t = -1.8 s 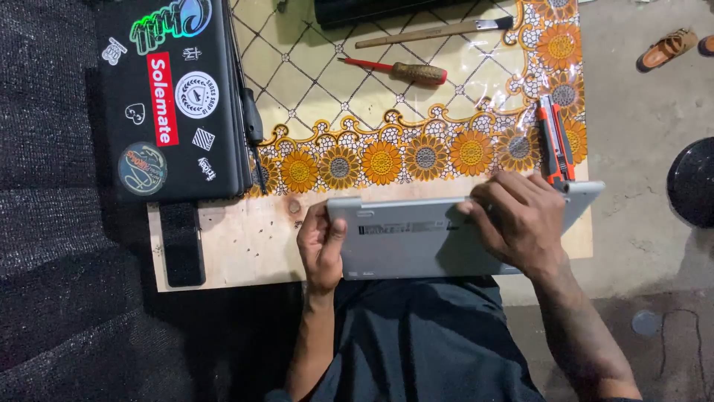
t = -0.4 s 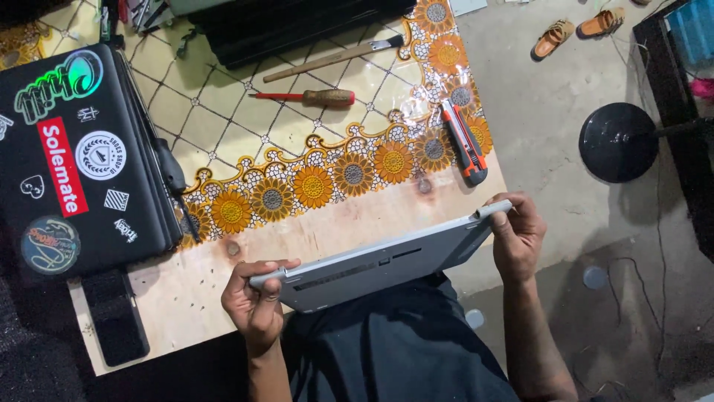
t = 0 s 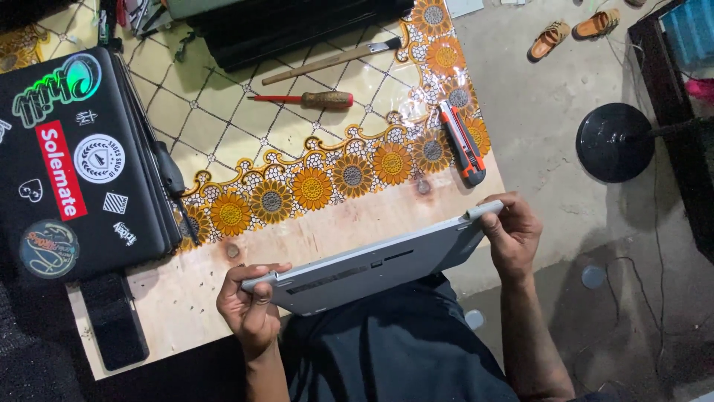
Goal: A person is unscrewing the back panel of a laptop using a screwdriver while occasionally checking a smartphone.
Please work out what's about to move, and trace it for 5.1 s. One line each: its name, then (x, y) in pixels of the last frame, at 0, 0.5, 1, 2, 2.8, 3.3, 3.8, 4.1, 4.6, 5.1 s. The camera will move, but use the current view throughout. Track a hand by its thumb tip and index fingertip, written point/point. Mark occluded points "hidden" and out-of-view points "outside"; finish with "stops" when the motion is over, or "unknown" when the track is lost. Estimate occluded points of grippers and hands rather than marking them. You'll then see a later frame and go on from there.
silver laptop: (377, 268) (355, 234) (373, 237) (378, 222) (373, 199) (365, 209) (356, 203) (358, 209) (362, 213) (365, 212)
left hand: (263, 284)/(264, 272) (238, 227)/(245, 221) (278, 252)/(259, 217) (292, 285)/(277, 228) (297, 286)/(267, 231) (288, 279)/(258, 235) (299, 278)/(263, 231) (303, 278)/(272, 238) (303, 283)/(271, 254) (305, 280)/(273, 257)
right hand: (485, 215)/(482, 206) (450, 233)/(441, 205) (477, 230)/(468, 207) (474, 247)/(464, 191) (467, 232)/(464, 172) (484, 223)/(445, 186) (459, 245)/(452, 182) (452, 242)/(447, 182) (455, 245)/(450, 193) (451, 246)/(469, 200)

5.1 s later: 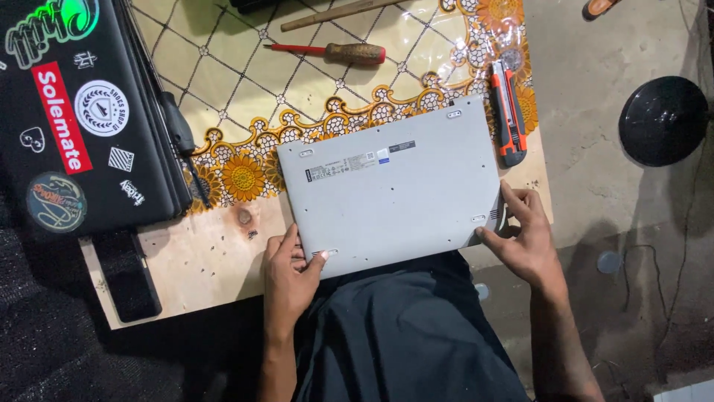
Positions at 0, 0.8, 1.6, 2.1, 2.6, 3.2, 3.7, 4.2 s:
red screwdriver with brownish handle: (330, 51) (330, 51) (330, 51) (330, 51) (331, 53) (396, 157) (371, 187) (375, 236)
tiny black screw: hidden hidden hidden hidden hidden hidden (255, 233) (296, 229)
left hand: (322, 254)/(290, 227) (332, 261)/(299, 236) (331, 261)/(298, 236) (246, 239)/(244, 228) (249, 236)/(249, 227) (242, 235)/(243, 227) (249, 234)/(248, 227) (271, 231)/(280, 225)
right hand: (480, 232)/(507, 183) (461, 247)/(476, 203) (453, 250)/(473, 204) (426, 144)/(431, 118) (359, 66)/(361, 40) (432, 183)/(443, 157) (404, 208)/(414, 183) (415, 251)/(436, 217)

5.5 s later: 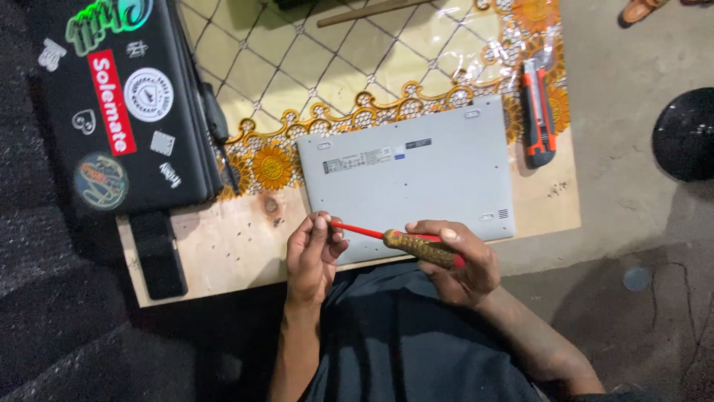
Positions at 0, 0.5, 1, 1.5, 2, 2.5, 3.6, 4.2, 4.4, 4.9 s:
red screwdriver with brownish handle: (394, 238) (419, 234) (434, 230) (420, 185) (393, 131) (366, 115) (308, 127) (330, 165) (327, 177) (321, 183)
tiny black screw: hidden hidden hidden hidden (330, 135) (312, 126) (278, 129) (297, 183) (298, 191) (305, 196)
left hand: (318, 219)/(329, 219) (332, 218)/(338, 217) (348, 212)/(355, 212) (356, 178)/(361, 177) (360, 197)/(337, 182) (378, 246)/(328, 193) (372, 239)/(326, 195) (306, 194)/(304, 178) (317, 207)/(311, 193) (319, 202)/(314, 196)
right hand: (428, 267)/(445, 237) (456, 262)/(476, 227) (474, 260)/(508, 223) (447, 208)/(490, 183) (434, 156)/(465, 127) (406, 140)/(435, 108) (343, 151)/(350, 120) (371, 183)/(387, 135) (360, 193)/(372, 149) (349, 195)/(355, 154)

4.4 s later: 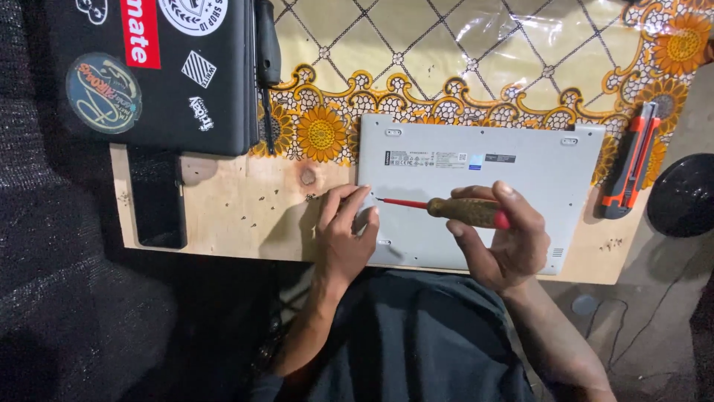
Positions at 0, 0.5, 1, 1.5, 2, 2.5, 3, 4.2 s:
red screwdriver with brownish handle: (440, 208) (426, 206) (413, 221) (405, 230) (397, 239) (389, 244) (401, 244) (448, 253)
tiny black screw: (378, 199) (373, 198) hidden hidden hidden hidden hidden (392, 246)
left hand: (373, 206)/(369, 188) (377, 202)/(372, 191) (373, 202)/(372, 194) (373, 206)/(372, 196) (372, 208)/(372, 198) stops
right hand: (452, 223)/(499, 186) (434, 219)/(474, 184) (415, 234)/(437, 204) (407, 241)/(417, 221) (394, 250)/(393, 230) (383, 249)/(373, 238) (390, 256)/(391, 259) (445, 261)/(495, 266)

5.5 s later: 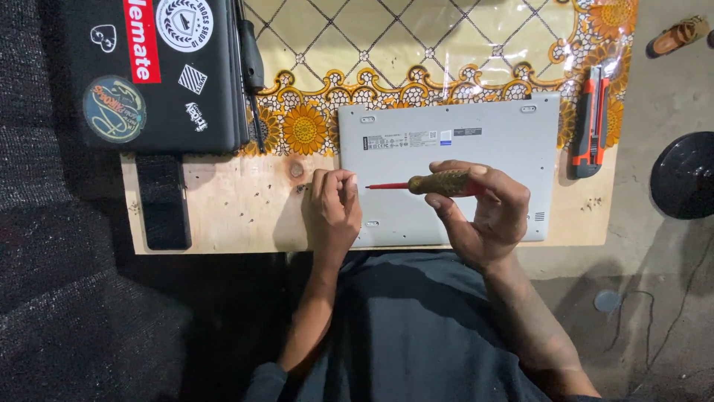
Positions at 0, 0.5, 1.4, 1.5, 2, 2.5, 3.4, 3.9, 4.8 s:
red screwdriver with brownish handle: (422, 184) (406, 176) (389, 186) (388, 186) (383, 189) (356, 210) (350, 202) (346, 210) (346, 213)
tiny black screw: (367, 186) (359, 174) hidden hidden hidden hidden hidden hidden hidden
left hand: (350, 178)/(353, 180) (350, 177)/(348, 180) (347, 176)/(347, 176) (349, 177)/(347, 176) (350, 177)/(348, 177) (350, 184)/(347, 177) (352, 191)/(340, 186) (353, 187)/(352, 187) (377, 207)/(351, 177)
right hand: (429, 198)/(472, 172) (407, 187)/(440, 166) (388, 199)/(407, 184) (386, 198)/(404, 183) (384, 201)/(394, 190) (360, 230)/(338, 229) (337, 223)/(353, 224) (343, 213)/(340, 227) (337, 244)/(365, 227)

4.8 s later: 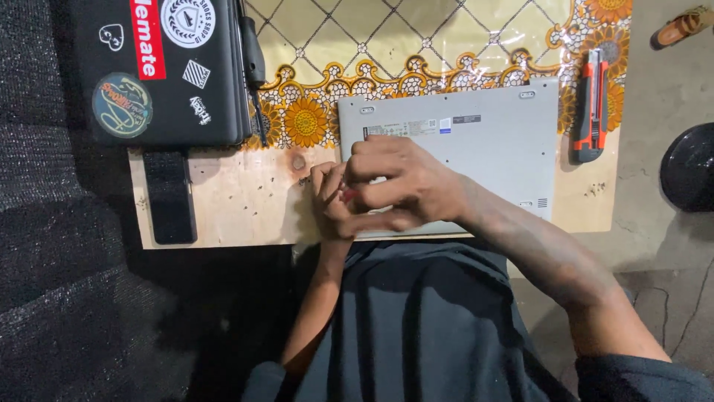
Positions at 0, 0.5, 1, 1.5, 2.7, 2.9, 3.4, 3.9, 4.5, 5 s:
red screwdriver with brownish handle: (348, 193) (345, 184) (356, 183) (371, 190) (358, 148) (364, 144) (395, 141) (435, 149) (500, 205) (483, 228)
left hand: (380, 198)/(354, 169) (358, 183)/(357, 175) (352, 178)/(350, 172) (375, 176)/(350, 184) (352, 180)/(350, 172) (352, 178)/(350, 169) (359, 179)/(352, 159) (361, 186)/(352, 180) (402, 223)/(402, 220) (407, 223)/(406, 222)
right hand: (339, 224)/(366, 206) (325, 202)/(349, 195) (343, 211)/(349, 190) (360, 186)/(353, 205) (358, 166)/(353, 152) (360, 162)/(358, 149) (370, 161)/(379, 154) (399, 165)/(444, 90) (498, 212)/(572, 167) (468, 244)/(553, 231)

